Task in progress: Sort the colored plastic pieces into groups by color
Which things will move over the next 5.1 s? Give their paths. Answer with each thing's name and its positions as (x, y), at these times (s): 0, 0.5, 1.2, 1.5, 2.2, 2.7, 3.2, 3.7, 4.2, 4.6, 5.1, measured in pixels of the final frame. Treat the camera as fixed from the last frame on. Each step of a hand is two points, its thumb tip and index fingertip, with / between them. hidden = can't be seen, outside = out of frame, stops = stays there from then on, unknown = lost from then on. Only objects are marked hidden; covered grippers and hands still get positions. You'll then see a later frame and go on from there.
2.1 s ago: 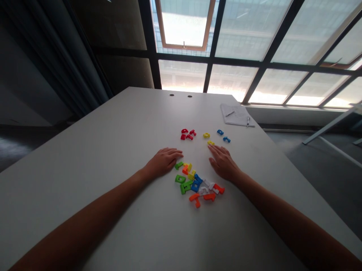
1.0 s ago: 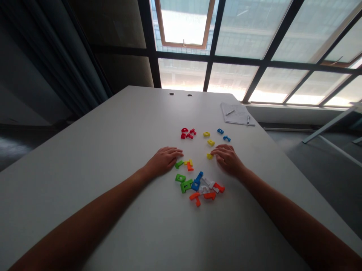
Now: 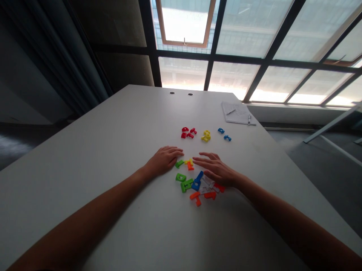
yellow plastic nut: (189, 162) (205, 157) (208, 155) (209, 155) (209, 144) stops
short orange plastic piece: (190, 166) (208, 160) (204, 165) (204, 165) (204, 165) (204, 164) (208, 154) stops
blue plastic bolt: (200, 176) (200, 176) (200, 176) (200, 176) (200, 176) (200, 176) (200, 176) (202, 172) (223, 140) stops
right hand: (202, 172)/(191, 162) (210, 158)/(205, 158) (212, 159)/(206, 155) (213, 158)/(207, 155) (212, 155)/(209, 151) (207, 168)/(205, 169) (211, 160)/(206, 158) (210, 172)/(205, 176) (228, 148)/(222, 142) (214, 165)/(211, 169) (210, 175)/(208, 179)

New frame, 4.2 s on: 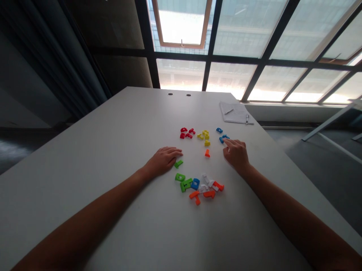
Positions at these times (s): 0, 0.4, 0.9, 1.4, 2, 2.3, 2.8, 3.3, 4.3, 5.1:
orange plastic piece: (218, 186) (218, 186) (218, 186) (218, 186) (218, 186) (218, 186) (218, 186) (218, 186) (218, 186) (207, 166)
white plastic piece: (205, 179) (205, 179) (206, 177) (229, 153) stops
white plastic piece: (211, 183) (211, 183) (211, 183) (211, 183) (212, 183) (213, 169) (229, 160) stops
white plastic piece: (203, 188) (203, 188) (203, 188) (203, 188) (203, 188) (203, 188) (203, 188) (203, 188) (228, 164) hidden
right hand: (227, 147)/(221, 142) (213, 164)/(210, 168) (209, 175)/(207, 178) (229, 149)/(228, 153) (211, 184)/(210, 182) (212, 168)/(214, 169) (231, 157)/(237, 161) (218, 166)/(223, 168) (230, 163)/(235, 165) (212, 171)/(214, 169)

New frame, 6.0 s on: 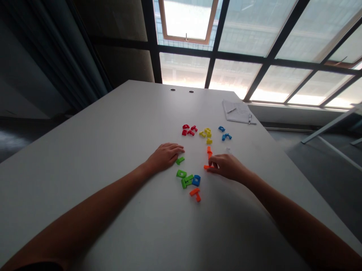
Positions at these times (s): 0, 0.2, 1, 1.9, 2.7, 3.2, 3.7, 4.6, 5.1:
orange plastic piece: (208, 168) (208, 161) stops
orange T-shaped plastic piece: (196, 193) (196, 193) (196, 193) (196, 193) (195, 195) (208, 175) (204, 168) (206, 153) (206, 154)
blue square plastic nut: (196, 181) (196, 181) (204, 173) (224, 137) stops
right hand: (209, 171)/(211, 169) (209, 163)/(213, 164) (208, 176)/(205, 177) (218, 151)/(217, 142) (198, 197)/(196, 194) (210, 176)/(206, 176) (206, 174)/(213, 171) (207, 156)/(205, 151) (208, 157)/(205, 153)

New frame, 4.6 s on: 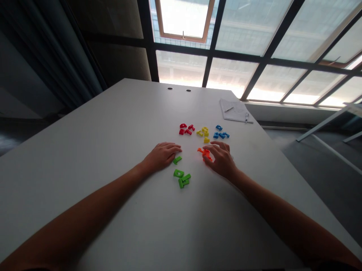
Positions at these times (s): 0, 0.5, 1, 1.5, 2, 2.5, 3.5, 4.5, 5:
green plastic bolt: (177, 160) (177, 160) (177, 160) (177, 160) (177, 160) (177, 160) (178, 146) stops
green square plastic nut: (179, 173) (179, 173) (179, 173) (179, 173) (179, 173) (179, 173) (179, 173) (178, 172) (180, 150)
green plastic bolt: (186, 177) (186, 177) (186, 177) (186, 177) (192, 168) (183, 145) stops
left hand: (176, 154)/(182, 152) (175, 154)/(182, 152) (176, 154)/(182, 152) (176, 153)/(182, 152) (176, 154)/(182, 152) (174, 154)/(178, 154) (174, 154)/(184, 148) (179, 176)/(180, 165) (179, 157)/(180, 150)
right hand: (205, 155)/(202, 150) (206, 156)/(202, 152) (205, 160)/(200, 154) (201, 171)/(195, 168) (197, 174)/(191, 170) (194, 177)/(189, 173) (195, 180)/(194, 181) stops

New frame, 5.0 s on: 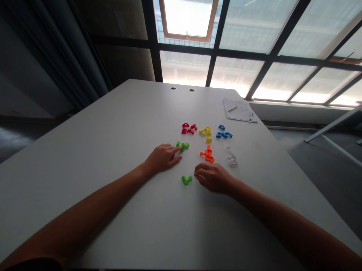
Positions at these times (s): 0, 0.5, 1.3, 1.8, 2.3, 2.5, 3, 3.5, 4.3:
green L-shaped plastic piece: (186, 181) (186, 181) (186, 181) (186, 181) (187, 162) (183, 153) stops
left hand: (181, 157)/(182, 149) (179, 155)/(181, 149) (180, 157)/(185, 154) (182, 183)/(189, 167) (184, 168)/(186, 167) (179, 156)/(184, 157) (182, 166)/(174, 169) stops
right hand: (198, 178)/(196, 178) (198, 178)/(196, 178) (198, 178)/(196, 179) (198, 177)/(196, 178) (198, 178)/(196, 178) (198, 178)/(196, 179) (198, 177)/(196, 178) (207, 161)/(204, 161) (198, 139)/(198, 136)

